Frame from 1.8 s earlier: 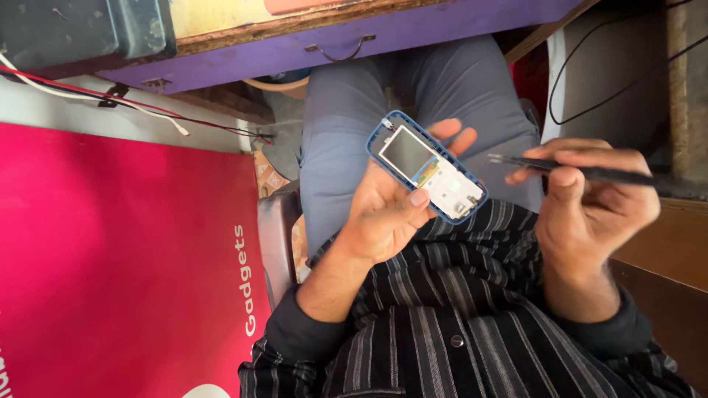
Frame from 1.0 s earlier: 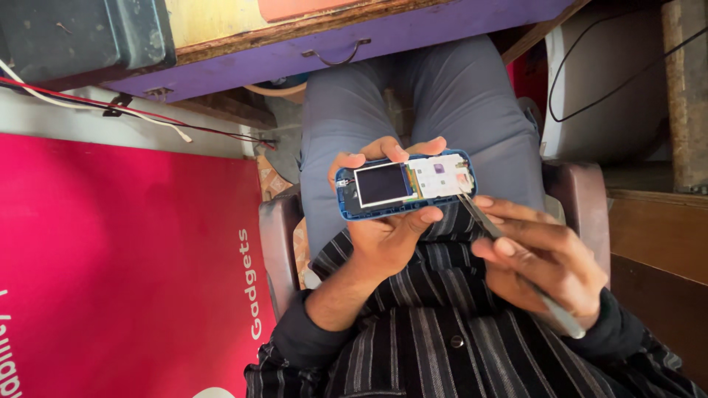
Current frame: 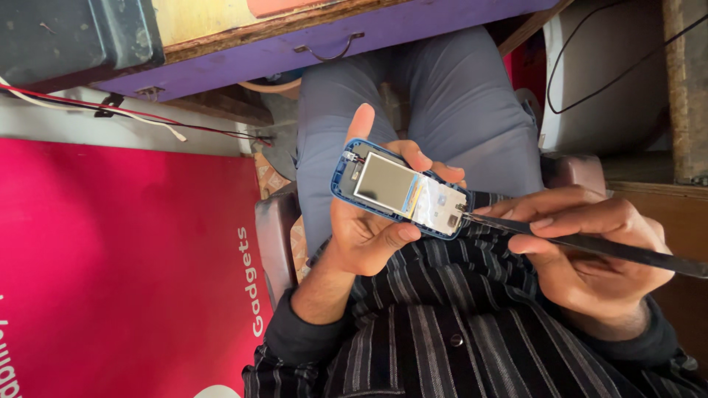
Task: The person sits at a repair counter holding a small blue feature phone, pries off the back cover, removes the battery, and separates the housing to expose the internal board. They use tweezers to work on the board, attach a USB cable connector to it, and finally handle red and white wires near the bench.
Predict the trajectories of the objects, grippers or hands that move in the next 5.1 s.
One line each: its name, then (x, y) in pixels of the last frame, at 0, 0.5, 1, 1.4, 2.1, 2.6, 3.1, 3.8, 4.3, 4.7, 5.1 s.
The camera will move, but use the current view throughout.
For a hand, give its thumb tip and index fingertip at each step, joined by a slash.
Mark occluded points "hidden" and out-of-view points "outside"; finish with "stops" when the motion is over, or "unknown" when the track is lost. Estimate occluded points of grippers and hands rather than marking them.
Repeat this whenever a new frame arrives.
blue phone housing: (400, 192) (406, 191) (408, 190) (411, 182) (387, 202) (367, 226) (386, 275) (415, 219) (417, 221) (419, 223) (423, 225)
phone circuit board with screen: (407, 193) (408, 185) (418, 182) (420, 175) (444, 177) (427, 195) (439, 223) (459, 195) (465, 202) (470, 202) (474, 213)
black tweezers: (586, 243) (580, 245) (613, 221) (588, 199) (557, 172) (551, 191) (556, 192) (562, 222) (575, 235) (578, 242) (588, 256)
left hand: (417, 230)/(363, 110) (413, 219)/(385, 123) (423, 207)/(396, 124) (431, 203)/(401, 120) (423, 192)/(412, 147) (423, 209)/(387, 175) (437, 244)/(385, 216) (437, 192)/(448, 155) (440, 195)/(455, 160) (442, 196)/(463, 170) (449, 204)/(469, 175)
right hand: (520, 236)/(545, 223) (532, 242)/(566, 221) (567, 219)/(544, 207) (463, 220)/(459, 192) (513, 187)/(505, 200) (506, 212)/(490, 200) (500, 216)/(495, 215) (491, 217)/(494, 190) (500, 221)/(502, 208) (502, 218)/(511, 205) (505, 225)/(526, 215)

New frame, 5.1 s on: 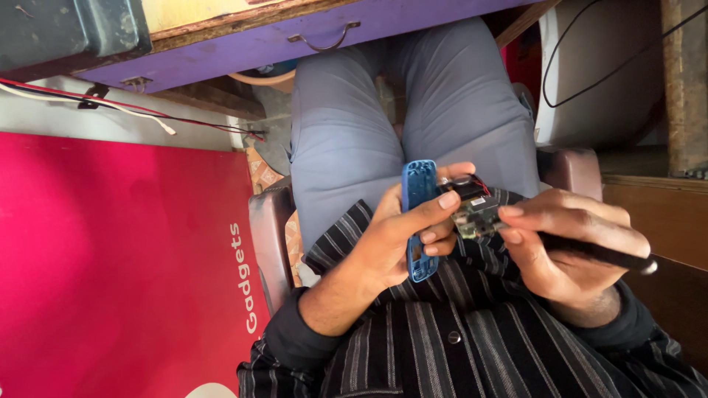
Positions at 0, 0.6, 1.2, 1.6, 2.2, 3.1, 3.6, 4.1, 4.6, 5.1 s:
blue phone housing: (420, 219) (397, 210) (389, 201) (413, 276) (424, 308) (426, 318) (423, 328) (422, 333) (415, 326) (423, 336)
phone circuit board with screen: (471, 207) (457, 209) (468, 207) (456, 200) (439, 220) (448, 232) (449, 234) stops
black tweezers: (586, 250) (601, 277) (580, 269) (557, 287) (611, 262) (596, 272) (598, 291) (593, 286) (587, 300) (593, 293)
left hand: (446, 198)/(466, 169) (431, 199)/(439, 146) (439, 224)/(417, 157) (459, 238)/(440, 231) (454, 257)/(429, 260) (470, 279)/(450, 265) (463, 314)/(456, 278) (461, 318)/(455, 282) (464, 305)/(440, 272) (457, 327)/(449, 280)
right hand: (503, 219)/(524, 209) (500, 237)/(523, 230) (498, 218)/(512, 214) (485, 231)/(497, 228) (631, 272)/(628, 228) (541, 269)/(535, 253) (567, 277)/(518, 259) (584, 289)/(516, 274) (592, 293)/(514, 274) (581, 292)/(511, 277)

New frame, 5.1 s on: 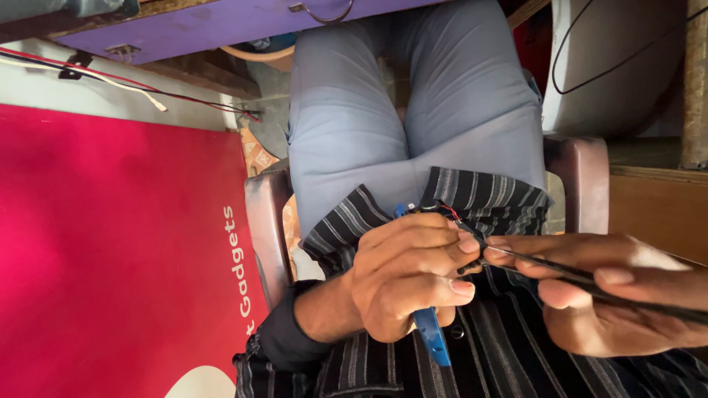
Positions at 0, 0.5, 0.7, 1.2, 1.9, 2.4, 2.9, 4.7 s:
blue phone housing: (429, 328) (421, 322) (422, 322) (430, 334) (420, 329) (385, 226) (407, 292) (388, 211)
phone circuit board with screen: (461, 229) (461, 226) (461, 226) (457, 227) (454, 217) (438, 219) (468, 231) (422, 206)
black tweezers: (597, 286) (600, 263) (598, 279) (592, 296) (617, 247) (620, 231) (609, 217) (501, 191)
left hand: (466, 321)/(458, 272) (466, 314)/(453, 269) (466, 315)/(451, 268) (467, 321)/(458, 281) (471, 286)/(449, 286) (462, 283)/(446, 325) (473, 246)/(431, 243) (426, 212)/(426, 198)
right hand: (586, 284)/(514, 268) (567, 264)/(535, 251) (553, 264)/(505, 258) (576, 302)/(502, 267) (637, 265)/(622, 236) (672, 245)/(610, 234) (637, 232)/(581, 211) outside

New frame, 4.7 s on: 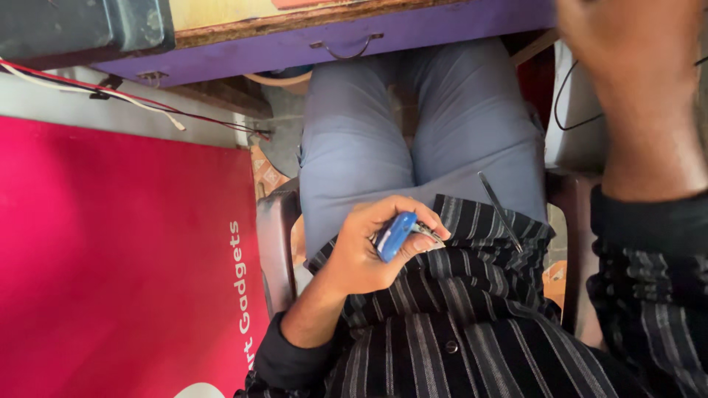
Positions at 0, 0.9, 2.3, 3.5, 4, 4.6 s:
blue phone housing: (394, 235) (443, 232) (441, 225) (443, 226) (448, 227) (443, 231)
phone circuit board with screen: (427, 232) (482, 224) hidden hidden hidden hidden
dark USB cable: hidden (503, 215) (493, 198) (498, 193) (498, 196) (499, 201)
left hand: (431, 239)/(431, 225) (433, 239)/(469, 197) (429, 232)/(458, 192) (432, 235)/(459, 196) stops
right hand: (595, 0)/(593, 3) (514, 226)/(513, 198) (494, 195)/(499, 192) (492, 203)/(486, 198) (496, 210)/(492, 204) (494, 215)/(491, 207)

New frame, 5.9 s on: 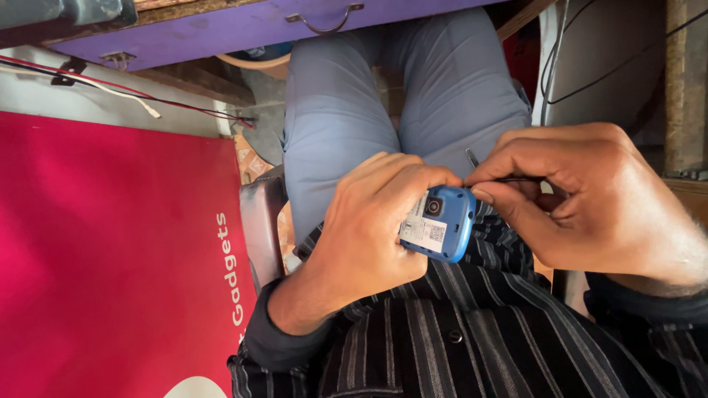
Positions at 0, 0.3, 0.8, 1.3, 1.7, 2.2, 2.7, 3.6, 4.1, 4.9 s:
blue phone housing: (438, 222) (438, 217) (427, 204) (406, 212) (394, 163) (405, 158) (399, 158) (392, 152) (389, 168) (407, 174)
phone circuit board with screen: hidden hidden hidden (456, 188) (449, 183) (466, 170) (455, 160) (451, 161) (442, 186) (444, 176)
white keypad membrane: hidden hidden hidden hidden (447, 172) (465, 158) (455, 139) (451, 144) (442, 155) (451, 143)
dark USB cable: (487, 180) (488, 176) (483, 166) (494, 131) hidden hidden hidden hidden hidden hidden
left hand: (422, 236)/(445, 182) (424, 228)/(445, 181) (422, 212)/(440, 171) (446, 196)/(438, 174) (443, 169)/(441, 155) (456, 177)/(452, 135) (449, 162)/(446, 126) (438, 158)/(440, 126) (416, 156)/(434, 128) (431, 157)/(450, 132)
right hand: (487, 200)/(482, 195) (484, 195)/(481, 191) (472, 176)/(467, 170) (497, 147)/(492, 123) (464, 177)/(472, 141) (466, 177)/(479, 138) (462, 171)/(463, 141) (474, 161)/(469, 137) (465, 183)/(464, 159) (468, 160)/(480, 145)

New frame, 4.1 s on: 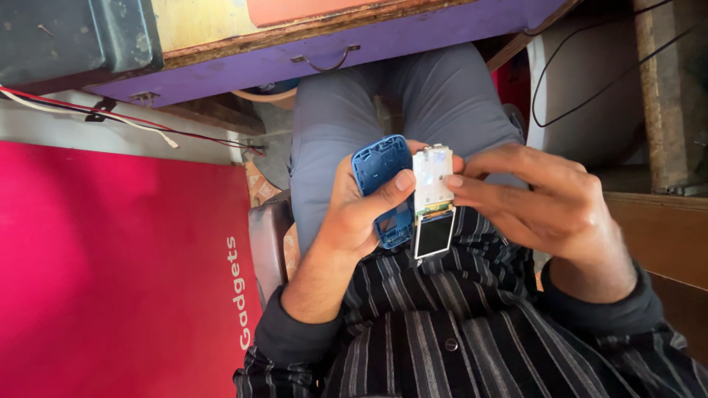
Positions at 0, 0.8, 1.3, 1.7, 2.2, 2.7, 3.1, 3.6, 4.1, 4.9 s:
blue phone housing: (385, 188) (403, 194) (406, 205) (406, 216) (375, 190) (373, 185) (397, 209) (350, 175) (394, 218) (384, 218)
phone circuit board with screen: (434, 205) (437, 195) (438, 203) (438, 213) (405, 184) (401, 182) (430, 188) (461, 170) (451, 158) (461, 158)
white keypad membrane: (433, 176) (443, 165) (444, 167) (533, 81) hidden hidden hidden hidden hidden hidden
left hand: (408, 176)/(425, 151) (424, 178)/(442, 155) (428, 188)/(445, 163) (426, 197)/(447, 174) (392, 169)/(412, 153) (384, 165)/(408, 146) (409, 171)/(420, 149) (349, 142)/(354, 124) (431, 211)/(428, 172) (401, 195)/(410, 165)
right hand: (456, 201)/(453, 179) (460, 180)/(470, 166) (467, 166)/(474, 158) (577, 87)/(564, 94) (530, 126)/(533, 117) (506, 178)/(506, 164) (483, 159)/(474, 135) (482, 183)/(492, 171) (472, 189)/(477, 191) (486, 191)/(497, 203)

